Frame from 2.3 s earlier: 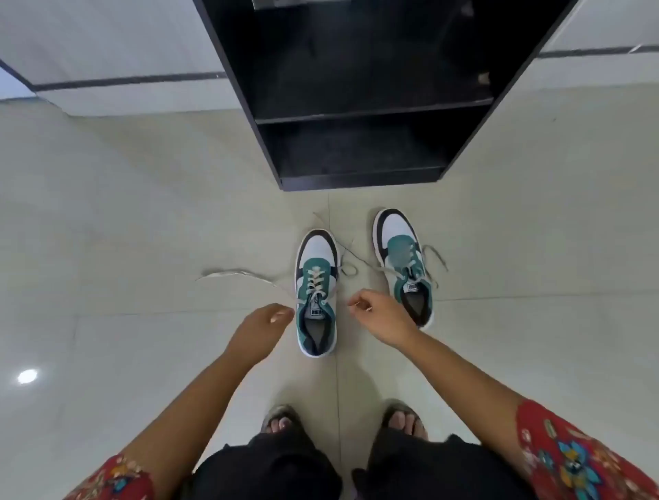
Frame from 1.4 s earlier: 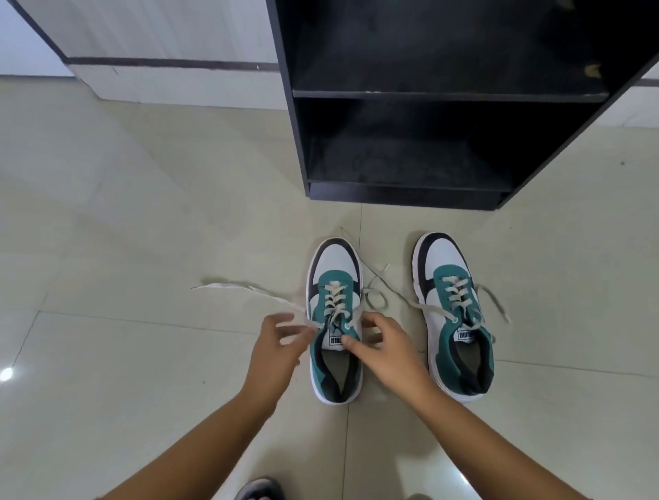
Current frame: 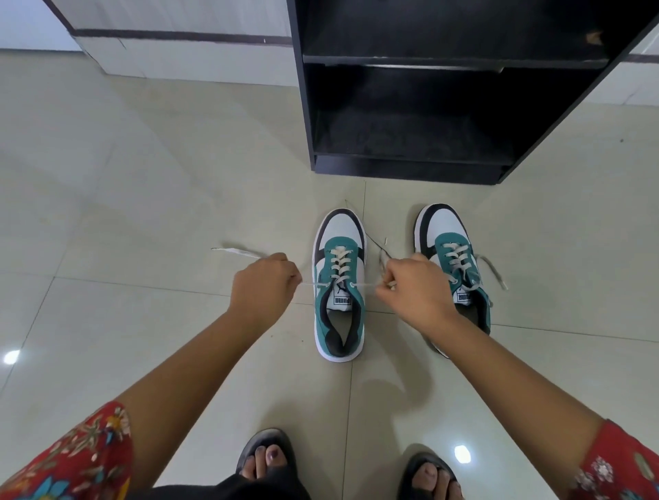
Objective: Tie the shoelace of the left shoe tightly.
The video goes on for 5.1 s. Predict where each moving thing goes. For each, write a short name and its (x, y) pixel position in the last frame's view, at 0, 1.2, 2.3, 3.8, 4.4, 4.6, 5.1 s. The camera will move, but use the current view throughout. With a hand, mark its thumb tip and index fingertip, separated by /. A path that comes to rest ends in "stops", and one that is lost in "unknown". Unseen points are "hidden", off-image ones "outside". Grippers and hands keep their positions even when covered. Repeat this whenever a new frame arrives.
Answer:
left hand: (295, 267)/(295, 274) (327, 265)/(338, 274) (332, 246)/(334, 265) (317, 276)/(318, 273) (311, 275)/(320, 274) (308, 275)/(315, 281) (298, 256)/(317, 274)
right hand: (382, 280)/(388, 283) (348, 279)/(350, 286) (362, 285)/(347, 281) (350, 285)/(353, 282) (347, 307)/(350, 289) (350, 295)/(352, 296) (369, 272)/(360, 290)

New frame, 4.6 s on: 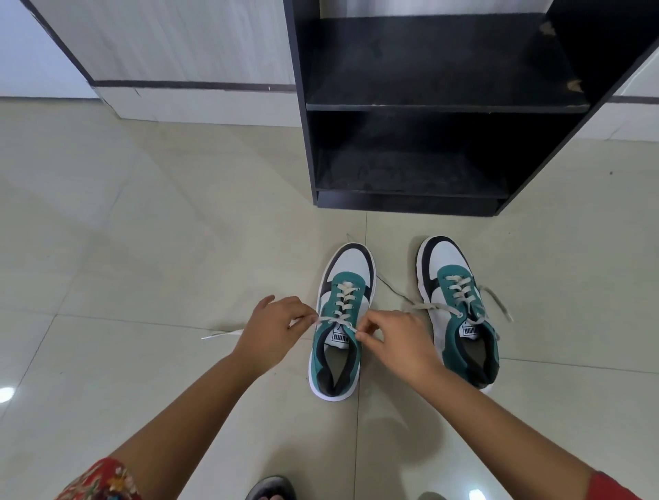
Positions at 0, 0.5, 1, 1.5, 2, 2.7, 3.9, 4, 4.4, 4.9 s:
white, teal and black sneaker: (341, 321) (341, 321) (342, 322) (342, 322) (342, 321) (342, 323) (343, 323) (342, 323) (341, 324) (299, 303)
left hand: (312, 311)/(319, 316) (302, 292)/(321, 309) (324, 299)/(344, 301) (335, 304)/(334, 310) (337, 311)/(341, 304) (337, 310)/(323, 309) (295, 306)/(288, 312) (295, 306)/(289, 316) (333, 345)/(323, 317) (272, 310)/(275, 303)
right hand: (354, 331)/(356, 331) (373, 307)/(364, 325) (355, 304)/(345, 298) (347, 313)/(342, 299) (349, 302)/(342, 309) (364, 301)/(360, 322) (395, 321)/(404, 329) (392, 319)/(396, 327) (355, 346)/(357, 326) (387, 335)/(379, 332)

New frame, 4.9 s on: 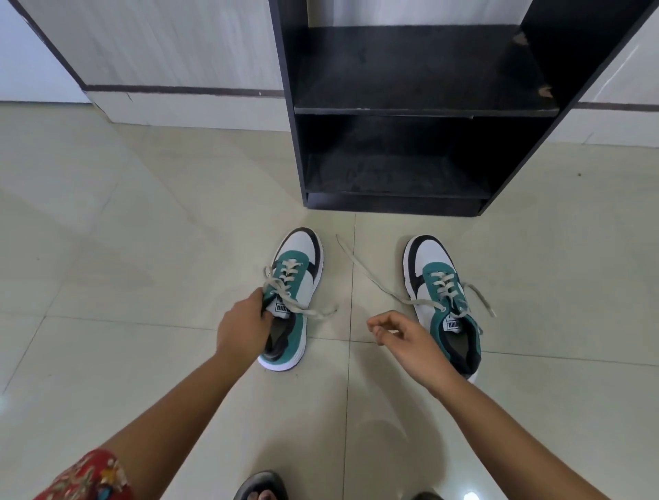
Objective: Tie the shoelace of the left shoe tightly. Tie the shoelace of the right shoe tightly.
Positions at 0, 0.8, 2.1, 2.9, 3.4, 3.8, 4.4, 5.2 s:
white, teal and black sneaker: (444, 306) (418, 315) (403, 322) stops
left hand: (262, 307)/(266, 301) (362, 327)/(371, 326) (385, 306)/(380, 309) (354, 306)/(348, 311) (388, 340)/(399, 323) (388, 306)/(387, 319) (407, 313)/(409, 316) (399, 285)/(394, 307)
right hand: (374, 328)/(366, 326) (426, 347)/(442, 330) (431, 315)/(430, 322) (462, 322)/(464, 331) (425, 331)/(423, 329) (424, 319)/(425, 353) (413, 319)/(405, 313) (405, 334)/(404, 301)

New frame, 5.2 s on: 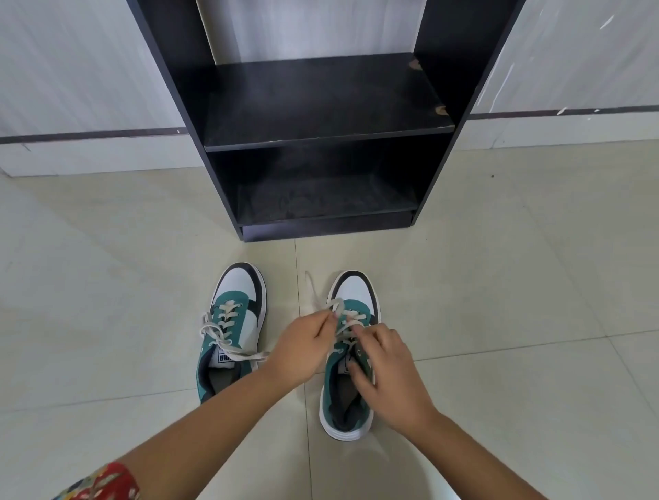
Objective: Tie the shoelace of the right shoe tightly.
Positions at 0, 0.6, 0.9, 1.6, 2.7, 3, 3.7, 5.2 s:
left hand: (337, 312)/(334, 336) (330, 311)/(327, 321) (288, 304)/(294, 308) (336, 343)/(338, 339) (333, 355)/(336, 352) (318, 350)/(320, 353) (326, 329)/(335, 350) (355, 346)/(345, 343)
right hand: (350, 361)/(346, 327) (375, 330)/(372, 342) (414, 301)/(439, 331) (374, 351)/(367, 322) (370, 364)/(374, 365) (381, 360)/(383, 367) (370, 327)/(371, 350) (357, 332)/(357, 337)

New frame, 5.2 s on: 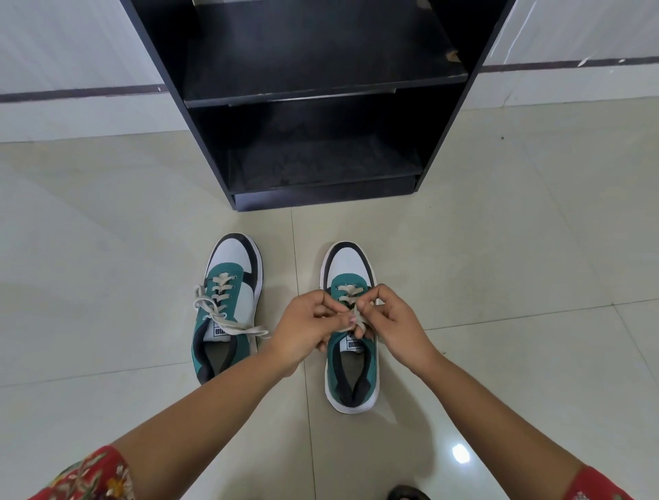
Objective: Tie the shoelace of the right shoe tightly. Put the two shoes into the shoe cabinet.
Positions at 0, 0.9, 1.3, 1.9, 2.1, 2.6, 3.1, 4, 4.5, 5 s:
left hand: (355, 318)/(345, 315) (342, 332)/(348, 336) (339, 327)/(354, 326) (316, 279)/(351, 330) (345, 321)/(346, 327) (318, 319)/(326, 322) (333, 337)/(330, 328) (322, 325)/(323, 323) (292, 347)/(293, 323) (245, 392)/(236, 357)
right hand: (357, 303)/(357, 308) (360, 308)/(369, 330) (349, 327)/(363, 342) (351, 328)/(358, 342) (350, 328)/(356, 342) (372, 337)/(371, 342) (381, 318)/(366, 327) (397, 312)/(409, 327) (365, 380)/(380, 331) (342, 398)/(348, 374)

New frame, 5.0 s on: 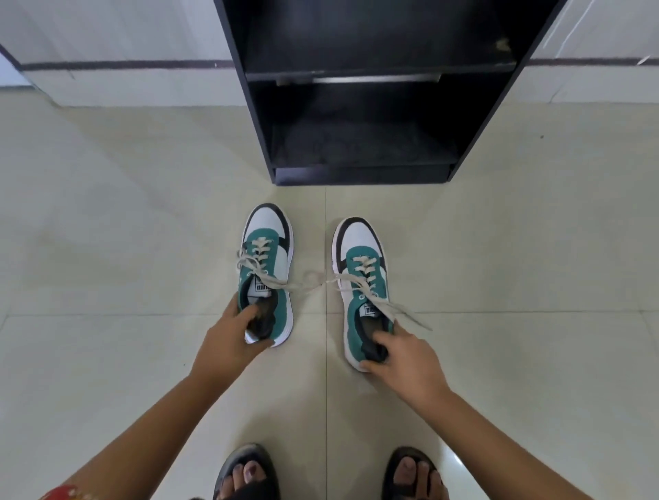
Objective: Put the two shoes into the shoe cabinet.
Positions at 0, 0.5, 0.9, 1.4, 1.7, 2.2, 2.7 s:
white, teal and black sneaker: (265, 274) (299, 226) outside hidden outside outside outside
white, teal and black sneaker: (362, 293) (374, 231) outside hidden outside outside outside
left hand: (274, 342)/(268, 311) (294, 309)/(277, 295) (203, 119)/outside unknown
right hand: (360, 358)/(367, 339) (375, 316)/(401, 312) (524, 161)/(641, 90) unknown

